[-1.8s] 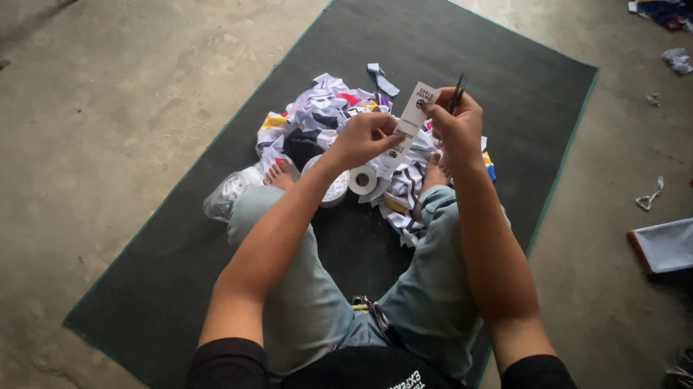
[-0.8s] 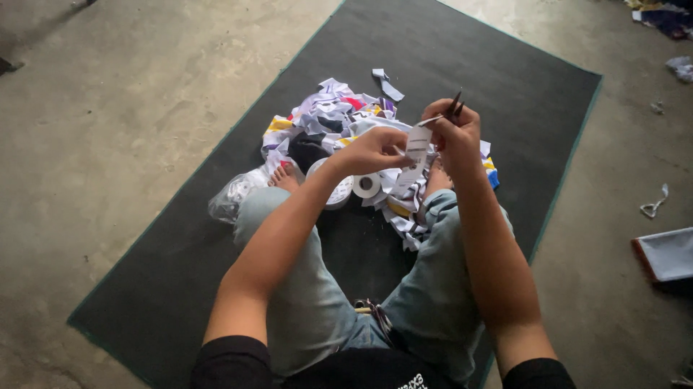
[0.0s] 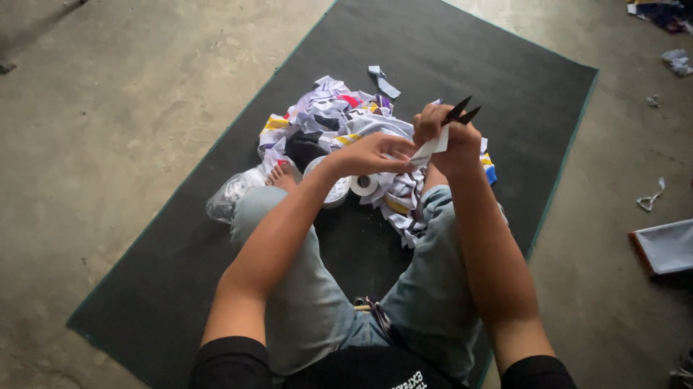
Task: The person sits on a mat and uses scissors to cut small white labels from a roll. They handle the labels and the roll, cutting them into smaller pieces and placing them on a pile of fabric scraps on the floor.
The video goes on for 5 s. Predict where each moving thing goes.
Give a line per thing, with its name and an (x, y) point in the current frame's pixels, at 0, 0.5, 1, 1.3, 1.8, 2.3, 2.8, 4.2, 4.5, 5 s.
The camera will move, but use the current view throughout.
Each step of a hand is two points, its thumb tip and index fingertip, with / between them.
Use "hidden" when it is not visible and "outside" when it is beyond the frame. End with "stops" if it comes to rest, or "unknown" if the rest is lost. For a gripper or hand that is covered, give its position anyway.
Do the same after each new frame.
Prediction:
black thread snips: (458, 116) (460, 114) (484, 107) (490, 107) (509, 107) (536, 109) (486, 101) (450, 102) stops
white printed label strip on a roll: (429, 151) (425, 159) (420, 123) (422, 118) (429, 119) (447, 130) (360, 108) (405, 124) (406, 124) (412, 128)
left hand: (413, 168)/(424, 153) (422, 195)/(419, 190) (376, 126)/(387, 102) (369, 117)/(385, 100) (383, 119)/(387, 95) (389, 144)/(393, 134) (352, 94)/(351, 90) (402, 136)/(397, 94) (401, 137)/(398, 96) (388, 138)/(395, 115)
right hand: (441, 131)/(439, 139) (444, 125)/(442, 136) (461, 125)/(457, 126) (472, 119)/(467, 118) (497, 115)/(492, 112) (526, 112)/(519, 109) (464, 107)/(450, 106) (417, 105)/(433, 85) (421, 100)/(426, 89) (429, 100)/(426, 91)

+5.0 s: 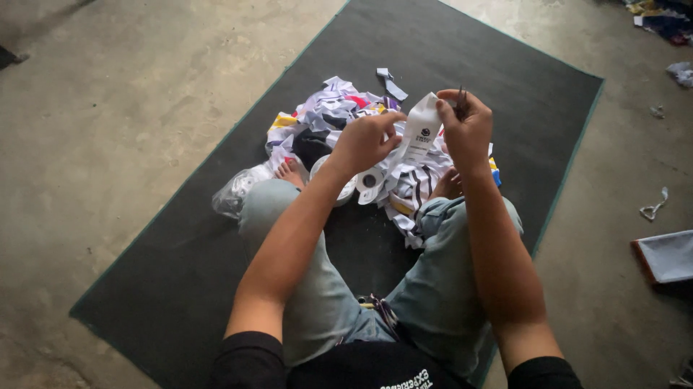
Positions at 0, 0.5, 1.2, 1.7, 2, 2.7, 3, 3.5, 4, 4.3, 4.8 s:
black thread snips: (461, 103) (466, 104) (453, 102) (448, 104) (448, 102) (449, 103) (449, 105) (436, 112) (435, 114) (417, 114) (430, 101)
white printed label strip on a roll: (422, 130) (425, 130) (419, 127) (423, 129) (412, 131) (414, 121) (409, 126) (403, 128) (394, 126) (393, 118) (389, 125)
left hand: (397, 139)/(405, 117) (406, 129)/(413, 118) (412, 128)/(409, 120) (419, 132)/(415, 128) (413, 123)/(404, 116) (417, 132)/(408, 112) (409, 117)/(400, 106) (396, 106)/(393, 93) (396, 114)/(397, 90) (392, 114)/(391, 83) (391, 112)/(391, 84)
right hand: (440, 102)/(438, 93) (447, 104)/(444, 95) (435, 98)/(433, 92) (433, 101)/(430, 95) (428, 98)/(425, 91) (419, 101)/(420, 92) (418, 104)/(418, 89) (403, 118)/(410, 90) (425, 120)/(423, 108) (424, 125)/(406, 103) (429, 115)/(422, 108)

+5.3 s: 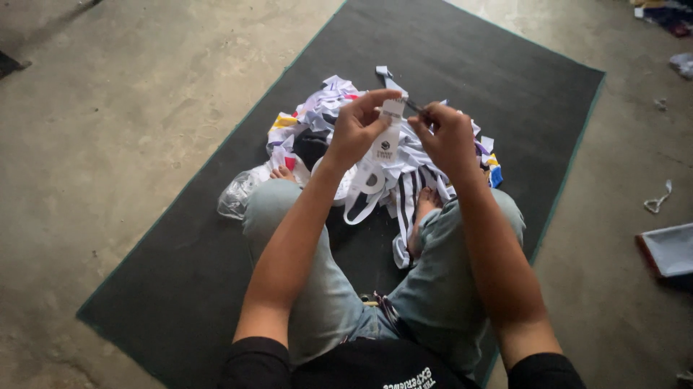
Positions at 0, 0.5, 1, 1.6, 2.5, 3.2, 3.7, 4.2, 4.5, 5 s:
black thread snips: (418, 110) (420, 113) (427, 110) (419, 126) (419, 130) stops
white printed label strip on a roll: (389, 129) (391, 130) (386, 128) (394, 142) (395, 145) stops
left hand: (392, 118)/(400, 90) (394, 123)/(400, 90) (394, 120)/(395, 92) (405, 129)/(412, 100) (407, 136)/(415, 105) stops
right hand: (409, 121)/(420, 121) (414, 118)/(419, 124) (417, 114)/(425, 122) (414, 127)/(418, 131) stops

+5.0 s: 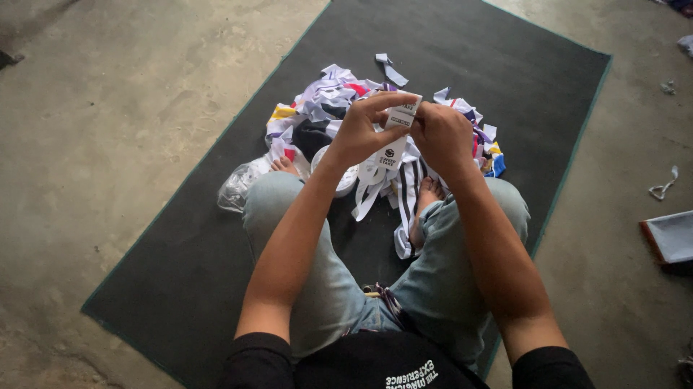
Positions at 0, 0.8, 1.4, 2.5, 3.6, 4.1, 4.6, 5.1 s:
black thread snips: (418, 121) (416, 121) (431, 109) hidden hidden hidden hidden (453, 134)
white printed label strip on a roll: (395, 138) (394, 140) (392, 128) (417, 137) (424, 143) (426, 140) (409, 142) (408, 155)
small cut white label: hidden hidden hidden (375, 202) (315, 180) (329, 177) hidden hidden
left hand: (409, 130)/(416, 94) (410, 133)/(419, 97) (406, 125)/(411, 84) (389, 190)/(388, 175) (318, 172)/(308, 176) (319, 180)/(311, 187) (351, 101)/(353, 101) (415, 132)/(424, 132)
right hand: (416, 118)/(417, 124) (413, 119)/(418, 128) (417, 116)/(430, 123) (454, 96)/(434, 87) (426, 163)/(424, 143) (423, 168)/(419, 149) (419, 145)/(412, 136) (418, 141)/(419, 137)

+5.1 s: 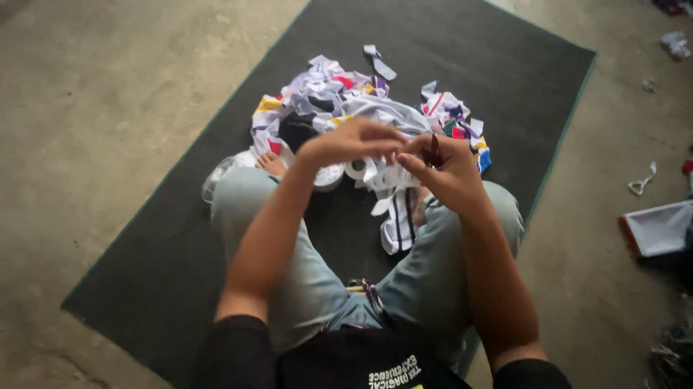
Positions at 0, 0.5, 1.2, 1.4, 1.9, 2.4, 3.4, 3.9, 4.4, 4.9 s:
black thread snips: (435, 150) (421, 156) (406, 153) (407, 138) (438, 130) (490, 131) (435, 145) (406, 152) (405, 156) (422, 144)
white printed label strip on a roll: (390, 171) (395, 165) (382, 138) (369, 116) (375, 104) (420, 135) (382, 128) (372, 139) (363, 134) (388, 138)
left hand: (397, 147)/(407, 146) (404, 176)/(414, 143) (373, 129)/(374, 124) (350, 117)/(349, 111) (334, 100)/(334, 98) (377, 155)/(374, 127) (371, 127)/(373, 120) (354, 106)/(354, 101) (342, 98)/(340, 96) (370, 109)/(365, 102)
right hand: (400, 157)/(401, 153) (399, 153)/(393, 142) (394, 157)/(394, 137) (396, 144)/(396, 128) (429, 124)/(440, 129) (488, 123)/(489, 128) (407, 135)/(410, 116) (375, 168)/(381, 162) (377, 172)/(379, 164) (387, 153)/(393, 147)

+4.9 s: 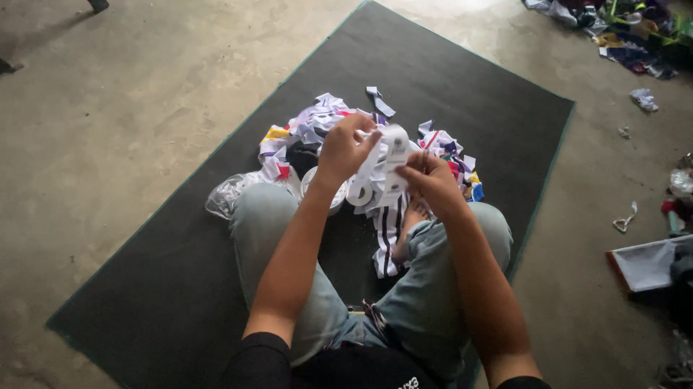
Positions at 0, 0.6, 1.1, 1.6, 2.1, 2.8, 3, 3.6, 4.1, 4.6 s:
black thread snips: (426, 163) (443, 151) (433, 149) (453, 162) (459, 191) (405, 208) (404, 205) (403, 228) (403, 247) (406, 243)
white printed label strip on a roll: (394, 158) (402, 169) (399, 162) (402, 172) (391, 153) (363, 157) (379, 196) (376, 226) (381, 238) (385, 239)
left hand: (379, 132)/(374, 126) (401, 163)/(402, 132) (402, 169)/(406, 133) (400, 161)/(404, 133) (391, 145)/(392, 127) (359, 151)/(361, 134) (375, 190)/(384, 181) (374, 222)/(377, 212) (382, 226)/(383, 215) (385, 228)/(387, 218)
right hand: (394, 170)/(399, 165) (411, 154)/(414, 152) (403, 158)/(407, 152) (424, 162)/(425, 160) (453, 187)/(454, 186) (387, 200)/(385, 203) (393, 196)/(381, 204) (379, 226)/(379, 230) (378, 246)/(379, 249) (378, 242)/(382, 244)

